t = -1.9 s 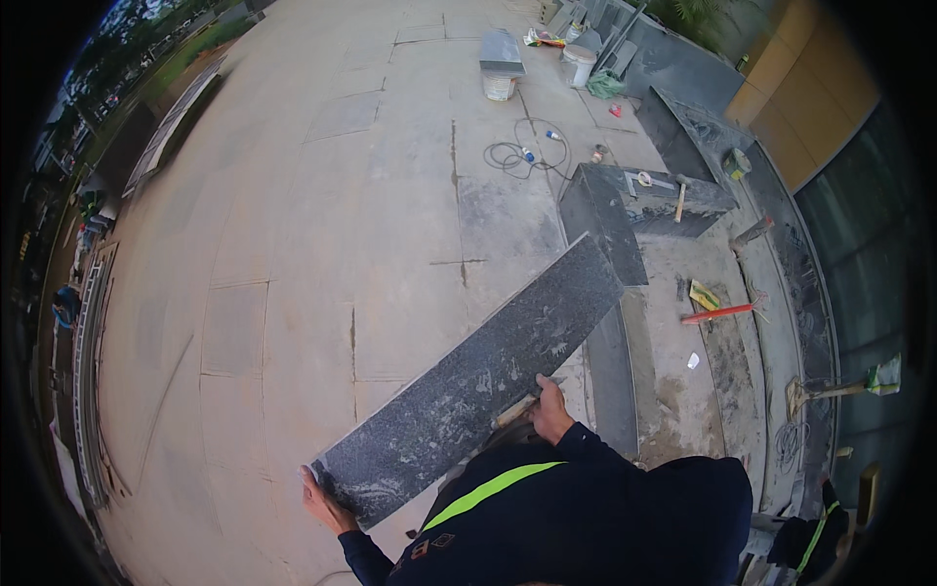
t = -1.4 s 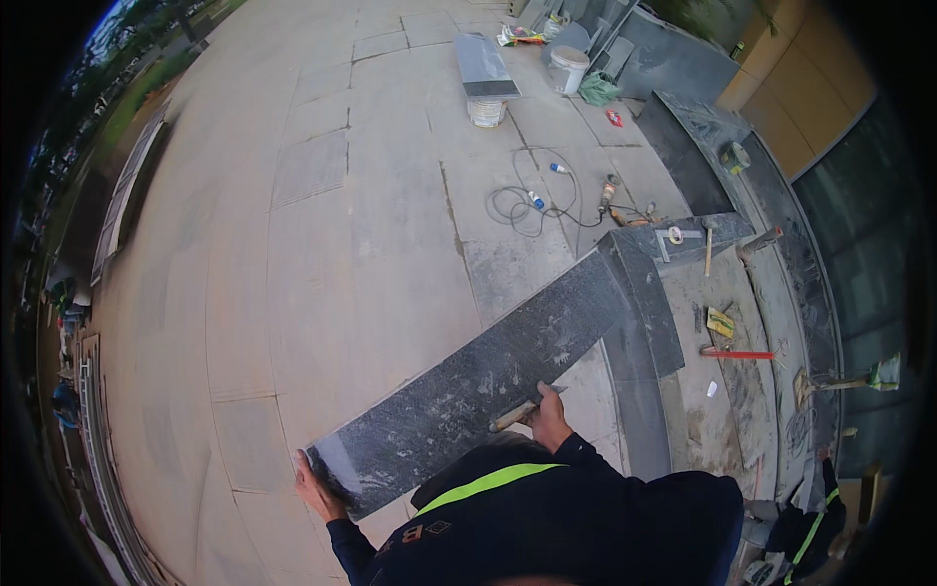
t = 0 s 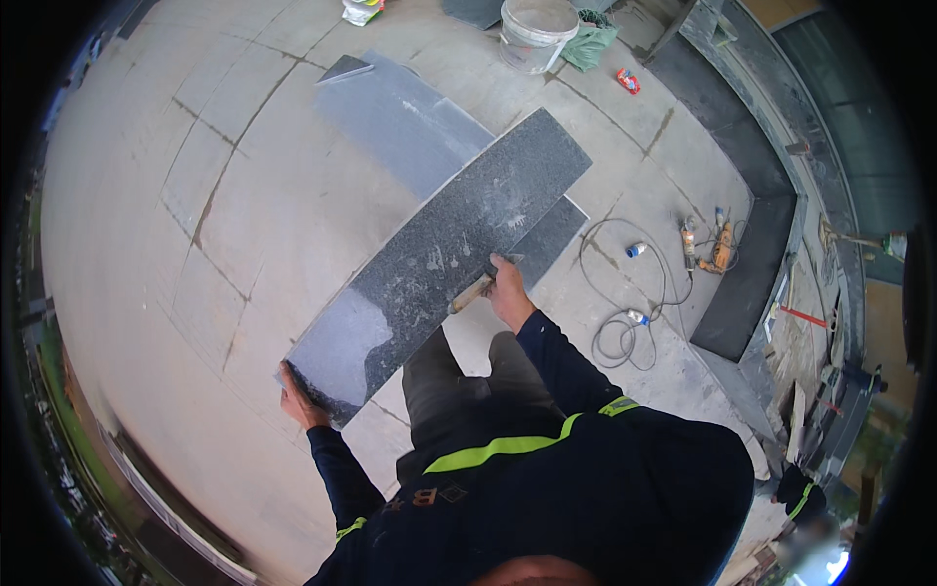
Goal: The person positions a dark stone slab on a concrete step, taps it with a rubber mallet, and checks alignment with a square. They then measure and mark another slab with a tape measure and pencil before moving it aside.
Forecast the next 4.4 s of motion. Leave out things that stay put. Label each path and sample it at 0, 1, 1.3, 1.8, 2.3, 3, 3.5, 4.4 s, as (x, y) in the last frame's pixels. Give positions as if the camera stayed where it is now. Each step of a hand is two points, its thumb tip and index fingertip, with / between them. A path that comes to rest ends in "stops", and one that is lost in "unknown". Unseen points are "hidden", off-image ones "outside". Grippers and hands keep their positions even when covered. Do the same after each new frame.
long dark stone slab: (439, 249) (431, 167) (436, 174) (438, 158) stops
wooden-handled putty knife: (476, 290) (442, 199) (555, 223) (588, 234) (586, 243) (295, 211) (269, 106) (357, 30)
short dark rectangular stone tile: (548, 239) (548, 239) (539, 238) (537, 249) (530, 254) (255, 230) (225, 109) outside
left hand: (282, 365)/(304, 371) (297, 162)/(298, 185) (297, 170)/(299, 186) (471, 250)/(466, 263) (477, 281)/(473, 274) (203, 242)/(212, 240) (184, 100)/(196, 93) outside
right hand: (493, 254)/(485, 257) (452, 188)/(446, 189) (542, 212)/(548, 221) (573, 213)/(586, 220) (572, 223)/(580, 226) (289, 184)/(298, 187) (273, 82)/(277, 89) (349, 23)/(349, 35)

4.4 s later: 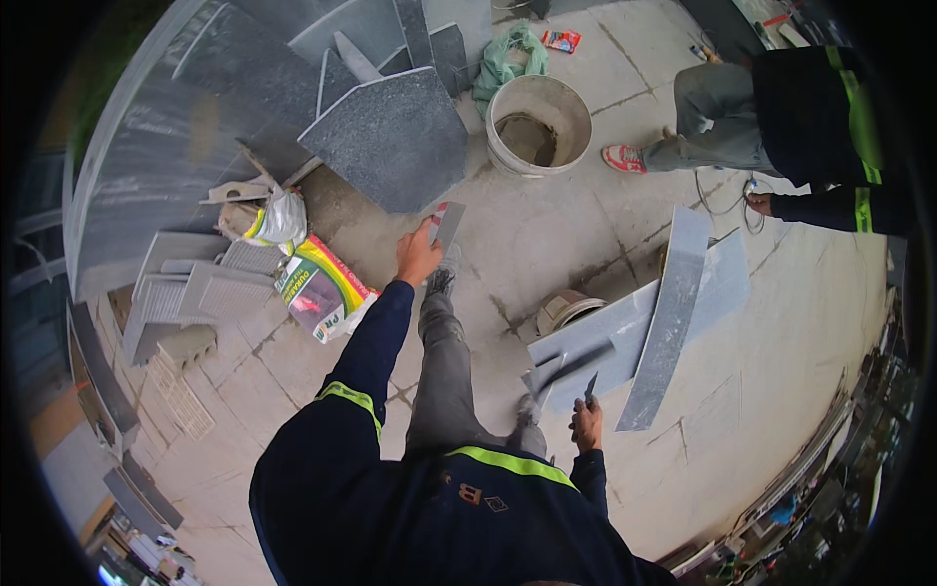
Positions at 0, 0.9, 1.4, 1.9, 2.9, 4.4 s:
long dark stone slab: (672, 319) (672, 319) (672, 319) (672, 319) (679, 348) (741, 415)
wooden-handled putty knife: (590, 396) (578, 337) (579, 326) stops
short dark rectangular stone tile: (447, 227) (417, 178) stops
black pencil: hidden hidden hidden hidden (770, 581) (764, 452)
orange and black tape measure: (806, 369) (806, 369) hidden hidden hidden (720, 454)
left hand: (436, 240)/(428, 217) (401, 162)/(400, 147) (456, 235)/(460, 228) (588, 478)/(583, 478) (702, 467)/(703, 447) (749, 461)/(746, 454)
right hand: (574, 404)/(576, 400) (566, 337)/(586, 340) (564, 337)/(563, 337) (588, 511)/(591, 490) (770, 568)/(773, 563) (754, 465)/(748, 462)

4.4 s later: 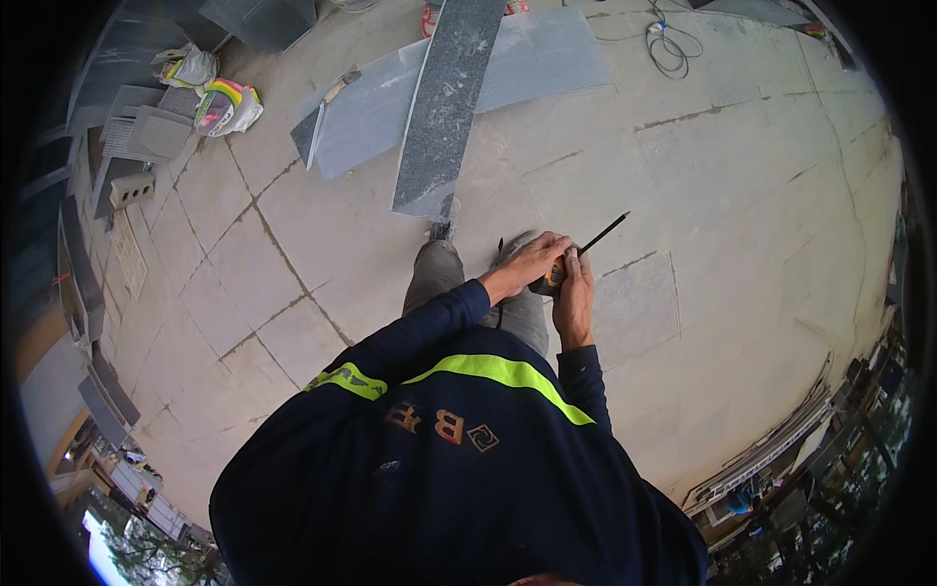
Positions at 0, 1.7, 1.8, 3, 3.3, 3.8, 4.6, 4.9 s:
long dark stone slab: (449, 91) (425, 158) (426, 158) (414, 173) stops
black pencil: (600, 236) (427, 213) (423, 216) (346, 267) (432, 253) (468, 223) stops
orange and black tape measure: (550, 274) (318, 223) (315, 226) (328, 232) (346, 212) (352, 208) (376, 208) (380, 208)
left hand: (563, 246)/(568, 246) (336, 227)/(333, 226) (335, 229)/(332, 229) (338, 240)/(338, 236) (355, 222)/(354, 218) (360, 214)/(359, 210) (382, 214)/(383, 208) (387, 214)/(387, 208)
right hand: (576, 258)/(562, 249) (435, 218)/(438, 208) (434, 220)/(436, 210) (363, 269)/(359, 263) (433, 245)/(429, 243) (450, 225)/(454, 216) stops

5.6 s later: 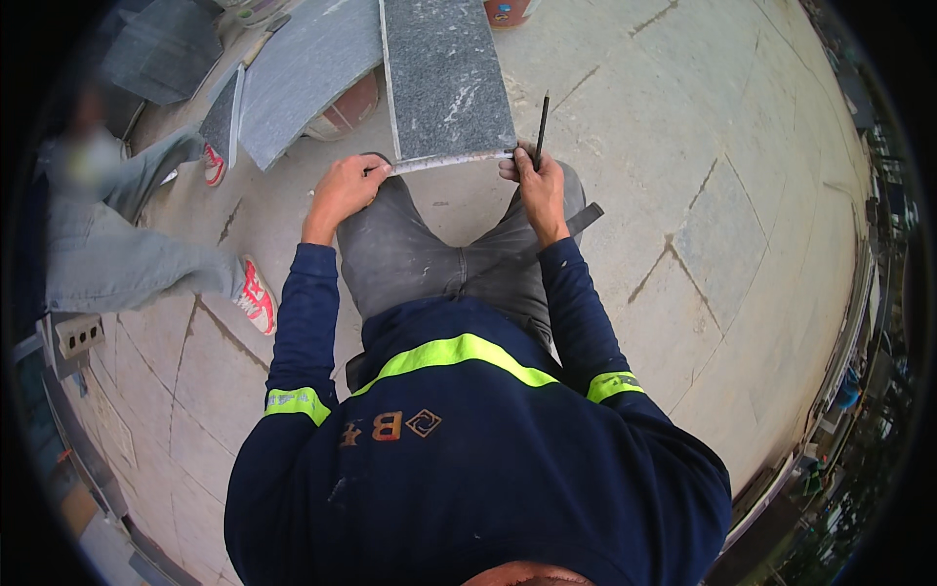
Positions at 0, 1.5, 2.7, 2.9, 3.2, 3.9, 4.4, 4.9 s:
black pencil: (540, 130) (585, 119) (468, 185) stops
orange and black tape measure: (366, 176) (374, 176) (379, 180) stops
left hand: (387, 168)/(380, 170) (398, 167)/(384, 171) (401, 172)/(392, 176) (401, 172)/(390, 175) (401, 174)/(393, 175) (403, 171)/(393, 172) (403, 175)/(394, 175) (406, 177)/(398, 178)
right hand: (519, 150)/(515, 143) (584, 116)/(569, 103) (433, 178)/(440, 170) stops

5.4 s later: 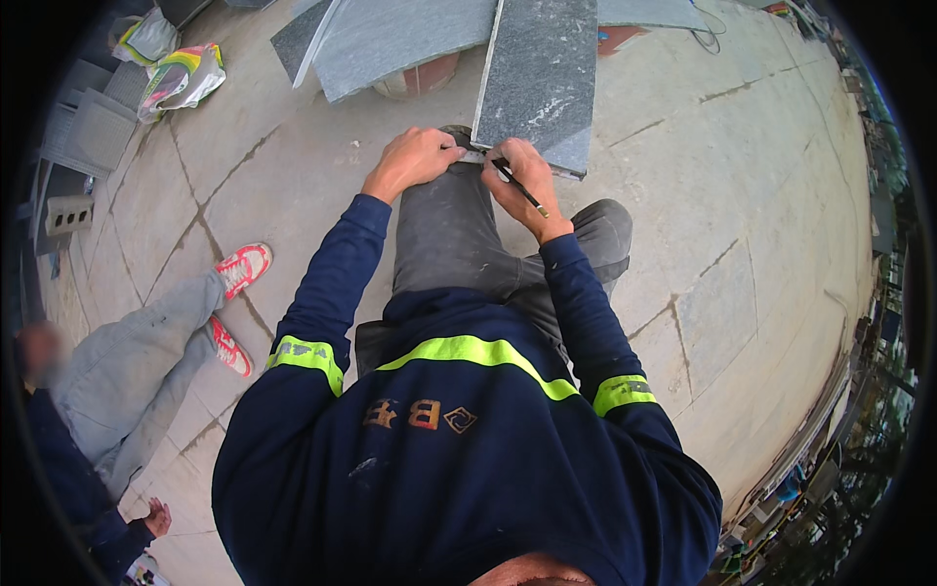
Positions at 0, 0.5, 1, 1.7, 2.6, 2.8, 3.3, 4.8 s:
black pencil: (518, 186) (678, 130) (776, 313) (852, 167) hidden hidden hidden outside
orange and black tape measure: (436, 152) (460, 180) (738, 59) hidden hidden hidden hidden outside
left hand: (460, 154)/(449, 153) (491, 182)/(476, 186) (760, 48)/(728, 62) unknown
right hand: (490, 167)/(496, 159) (661, 98)/(649, 100) (772, 269)/(744, 280) (847, 150)/(837, 158) unknown

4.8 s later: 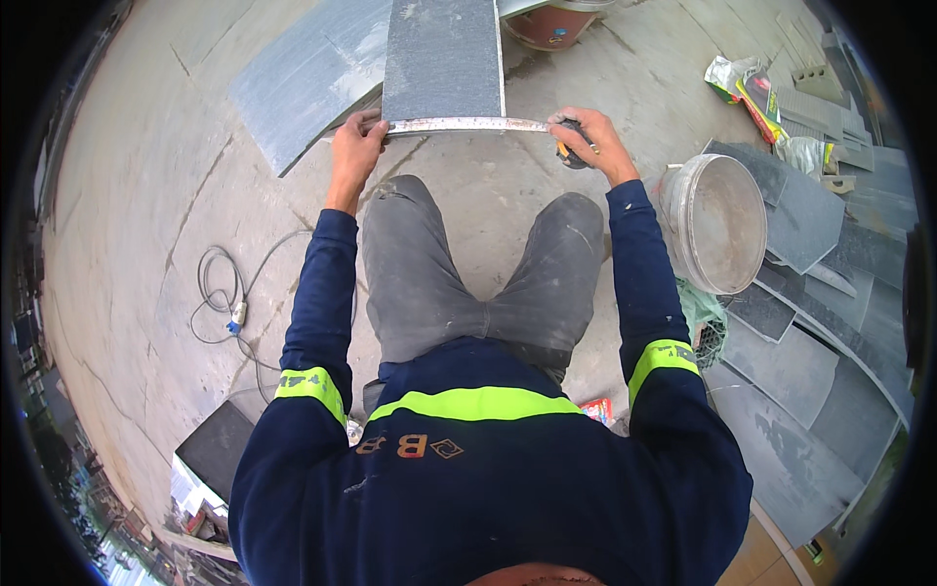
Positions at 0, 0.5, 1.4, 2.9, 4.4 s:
long dark stone slab: (444, 29) (444, 29) (444, 29) (442, 26) outside
black pencil: (581, 136) (582, 138) (577, 95) outside outside
orange and black tape measure: (570, 148) (570, 149) (553, 110) outside outside
left hand: (386, 123)/(379, 114) (514, 144)/(518, 143) (394, 62)/(397, 58) (437, 155)/(444, 194) (282, 92)/(231, 106)
right hand: (554, 131)/(554, 125) (553, 132)/(555, 129) (537, 88)/(538, 91) outside outside

